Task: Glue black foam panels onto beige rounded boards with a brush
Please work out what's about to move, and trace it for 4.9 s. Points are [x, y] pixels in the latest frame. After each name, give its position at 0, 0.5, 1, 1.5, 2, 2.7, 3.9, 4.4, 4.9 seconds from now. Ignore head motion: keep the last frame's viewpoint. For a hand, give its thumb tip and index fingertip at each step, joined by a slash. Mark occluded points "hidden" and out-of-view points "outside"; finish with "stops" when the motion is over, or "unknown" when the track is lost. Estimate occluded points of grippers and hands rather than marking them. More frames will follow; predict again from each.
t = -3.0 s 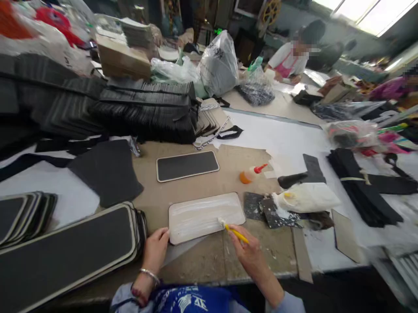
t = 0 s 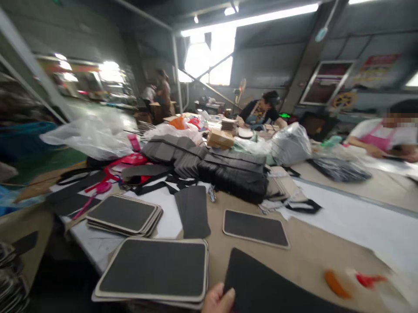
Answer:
yellow-handled glue brush: [287, 290] outside outside outside outside outside outside outside outside
black foam panel: [241, 256] outside [276, 307] [277, 307] [278, 311] [278, 307] [276, 302] [278, 304] [277, 311]
beige rounded board: [265, 301] [265, 301] [265, 301] [265, 301] [265, 301] [265, 301] [265, 301] [265, 301] outside

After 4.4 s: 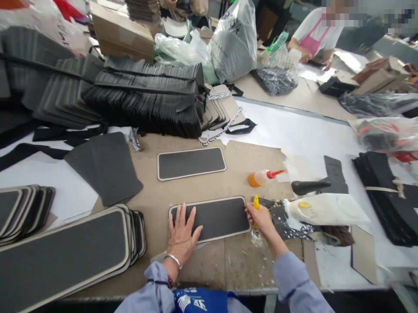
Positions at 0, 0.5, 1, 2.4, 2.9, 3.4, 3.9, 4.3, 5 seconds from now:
yellow-handled glue brush: [256, 216] [252, 209] [255, 213] [261, 249] [266, 257] [289, 294] [292, 248] [260, 227] [259, 227]
black foam panel: [210, 219] [210, 222] [208, 226] [206, 237] [209, 245] [229, 275] [226, 242] [215, 230] [214, 229]
beige rounded board: [210, 219] [207, 226] [204, 232] [202, 251] [221, 254] [249, 284] [230, 256] [215, 239] [216, 234]
left hand: [196, 227]/[194, 210] [167, 236]/[168, 225] [168, 235]/[170, 228] [176, 239]/[174, 224] [223, 222]/[219, 221] [220, 222]/[219, 222] [211, 206]/[211, 221] [183, 225]/[183, 224] [180, 229]/[183, 225]
right hand: [246, 205]/[245, 207] [248, 210]/[249, 213] [243, 211]/[246, 216] [253, 239]/[244, 235] [256, 247]/[248, 240] [273, 285]/[258, 272] [273, 244]/[274, 251] [250, 228]/[253, 234] [247, 229]/[247, 230]

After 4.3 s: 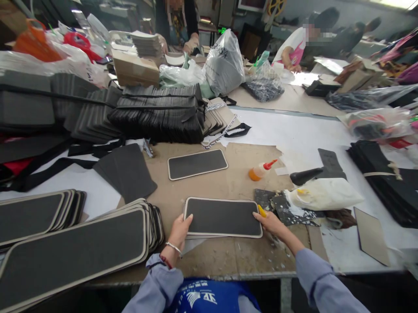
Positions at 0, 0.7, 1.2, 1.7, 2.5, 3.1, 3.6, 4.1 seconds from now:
black foam panel: [223, 217] [221, 218] [222, 217] [221, 218] [221, 218] [221, 218] [230, 219] [70, 254]
beige rounded board: [223, 217] [221, 218] [222, 217] [221, 218] [221, 218] [221, 218] [230, 219] [70, 254]
left hand: [195, 213]/[194, 214] [192, 218]/[194, 215] [190, 215]/[195, 213] [190, 218]/[194, 216] [190, 218]/[195, 216] [191, 216]/[195, 215] [189, 217]/[190, 220] outside
right hand: [254, 214]/[258, 220] [252, 216]/[253, 218] [252, 214]/[258, 220] [254, 223]/[260, 227] [254, 225]/[257, 227] [253, 222]/[258, 226] unknown

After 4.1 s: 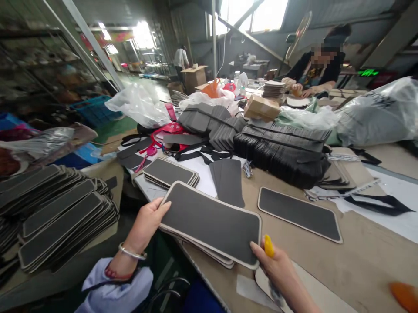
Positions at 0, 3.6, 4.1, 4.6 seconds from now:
black foam panel: [210, 223] hidden hidden [190, 217]
beige rounded board: [210, 223] hidden hidden [190, 217]

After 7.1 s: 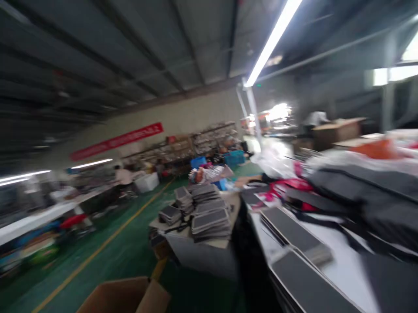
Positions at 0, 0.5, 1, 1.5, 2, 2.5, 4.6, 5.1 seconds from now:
black foam panel: [392, 283] [392, 283] [392, 283] [392, 283] [392, 283] [392, 283] outside outside

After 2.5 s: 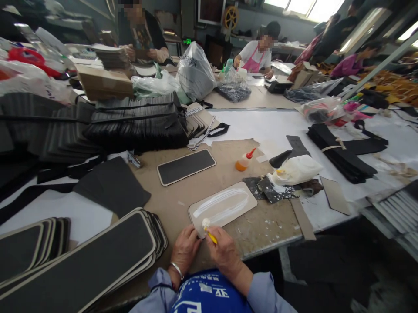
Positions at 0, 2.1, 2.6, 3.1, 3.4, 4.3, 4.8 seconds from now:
yellow-handled glue brush: [211, 234] [152, 191] [136, 170] [186, 201] [271, 201] [293, 245] [263, 205]
black foam panel: [118, 185] [126, 188] [114, 170] [154, 200] [213, 207] [226, 238] [220, 223]
right hand: [209, 236]/[204, 232] [145, 196]/[143, 200] [131, 173]/[129, 173] [171, 201]/[156, 195] [257, 203]/[257, 211] [288, 245]/[275, 237] [261, 205]/[261, 208]

